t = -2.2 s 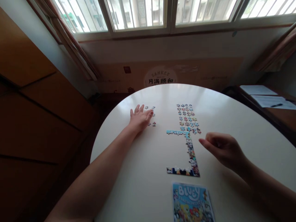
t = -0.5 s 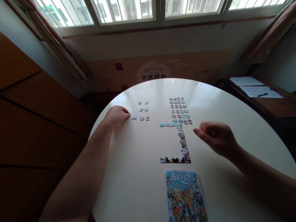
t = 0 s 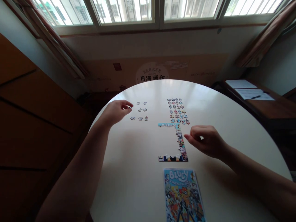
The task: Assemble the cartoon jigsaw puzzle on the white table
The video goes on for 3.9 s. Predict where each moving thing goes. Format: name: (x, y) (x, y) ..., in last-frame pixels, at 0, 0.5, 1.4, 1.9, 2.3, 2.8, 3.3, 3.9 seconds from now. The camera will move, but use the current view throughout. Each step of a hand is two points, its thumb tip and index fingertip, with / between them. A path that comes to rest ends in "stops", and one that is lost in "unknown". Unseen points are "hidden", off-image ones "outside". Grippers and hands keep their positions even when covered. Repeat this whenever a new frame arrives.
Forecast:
dark blue puzzle edge piece: (131, 108) (162, 141) (161, 153) stops
left hand: (132, 112)/(133, 109) (164, 142)/(164, 139) (161, 151)/(161, 148) (160, 151)/(162, 152) (160, 153)/(161, 152) (161, 156)/(159, 152) (156, 156)/(152, 151) (158, 161)/(153, 156)
right hand: (187, 137)/(202, 144) (173, 162)/(166, 159) (172, 164)/(166, 162) (172, 163)/(166, 162) (172, 163)/(167, 162) (173, 163)/(168, 163) (172, 165)/(166, 162) (190, 138)/(186, 138)

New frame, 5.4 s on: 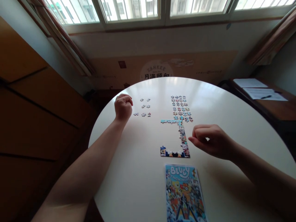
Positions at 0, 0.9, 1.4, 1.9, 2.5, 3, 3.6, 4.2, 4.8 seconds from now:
left hand: (127, 104)/(132, 106) (128, 108)/(133, 108) (130, 104)/(135, 106) (128, 96)/(134, 99) (127, 98)/(131, 97) (127, 99)/(131, 96) (131, 114)/(134, 113) (133, 112)/(136, 112) (134, 111)/(136, 112)

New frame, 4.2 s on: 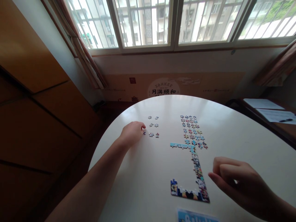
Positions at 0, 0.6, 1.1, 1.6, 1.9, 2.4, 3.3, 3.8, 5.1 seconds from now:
left hand: (143, 130)/(145, 130) (143, 130)/(145, 130) (143, 130)/(145, 130) (141, 129)/(145, 129) (142, 129)/(145, 129) (145, 127)/(147, 128) (150, 122)/(150, 121) (155, 114)/(153, 114) (152, 115)/(157, 114)

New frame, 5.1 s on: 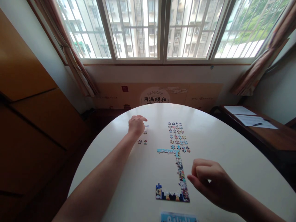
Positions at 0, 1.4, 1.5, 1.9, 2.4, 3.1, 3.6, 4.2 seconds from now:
light blue puzzle edge piece: (147, 126) (148, 129) (148, 128) (150, 130) (150, 135) (153, 137) (160, 173) (160, 172)
left hand: (142, 124)/(147, 123) (149, 131)/(150, 130) (149, 131)/(150, 130) (149, 135)/(150, 133) (148, 140)/(150, 137) (154, 139)/(154, 138) (154, 159)/(158, 160) (155, 173)/(158, 173)
right hand: (191, 175)/(209, 186) (191, 176)/(210, 188) (191, 176)/(210, 188) (191, 174)/(211, 184) (193, 169)/(211, 179) (192, 165)/(208, 175) (188, 171)/(203, 180) (188, 176)/(205, 184)

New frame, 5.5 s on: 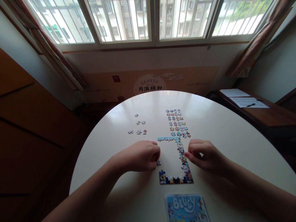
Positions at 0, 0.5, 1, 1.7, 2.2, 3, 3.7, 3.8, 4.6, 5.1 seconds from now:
light blue puzzle edge piece: (158, 163) (158, 157) (159, 154) (158, 143) stops
left hand: (153, 163)/(153, 163) (153, 156)/(156, 155) (156, 156)/(161, 157) (154, 144)/(157, 144) (156, 142)/(159, 142) stops
right hand: (187, 154)/(201, 161) (178, 158)/(174, 158) (161, 158)/(163, 160) (168, 148)/(163, 146) (167, 146)/(161, 142) stops

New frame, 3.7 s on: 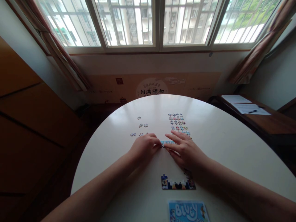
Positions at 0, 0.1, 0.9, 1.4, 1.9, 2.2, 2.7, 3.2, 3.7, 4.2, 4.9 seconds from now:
left hand: (159, 145)/(163, 147) (159, 145)/(163, 147) (159, 145)/(162, 147) (159, 146)/(162, 147) (158, 146)/(163, 148) (158, 147)/(164, 148) (158, 147)/(163, 148) (155, 147)/(165, 146) (156, 145)/(167, 147) (150, 138)/(158, 137) (121, 120)/(123, 118)
right hand: (170, 150)/(163, 147) (170, 150)/(163, 147) (170, 150)/(163, 148) (170, 150)/(162, 147) (170, 151)/(162, 146) (169, 151)/(162, 149) (170, 149)/(162, 144) (202, 120)/(197, 119) (207, 117)/(206, 113) (198, 121)/(199, 115) (198, 123)/(198, 115)

